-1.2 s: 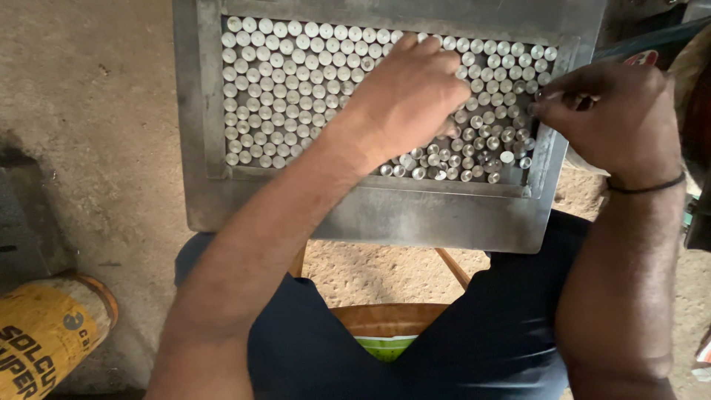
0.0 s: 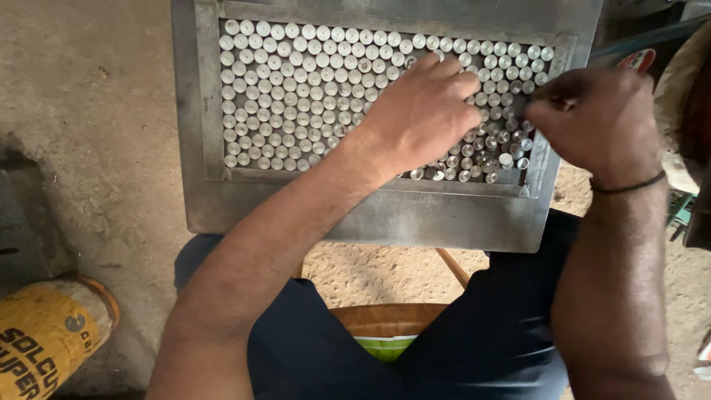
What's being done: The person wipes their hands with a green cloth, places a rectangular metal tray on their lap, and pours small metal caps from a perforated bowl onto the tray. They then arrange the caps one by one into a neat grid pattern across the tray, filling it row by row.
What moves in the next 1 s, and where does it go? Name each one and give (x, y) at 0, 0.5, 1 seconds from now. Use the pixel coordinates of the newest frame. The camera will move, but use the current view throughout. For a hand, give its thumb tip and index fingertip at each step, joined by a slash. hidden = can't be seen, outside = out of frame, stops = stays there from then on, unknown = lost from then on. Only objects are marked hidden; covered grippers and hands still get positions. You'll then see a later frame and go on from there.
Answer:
left hand: (460, 127)/(445, 133) (471, 110)/(477, 102) (470, 139)/(467, 139)
right hand: (533, 100)/(543, 88) (525, 93)/(525, 76) (522, 89)/(536, 79)

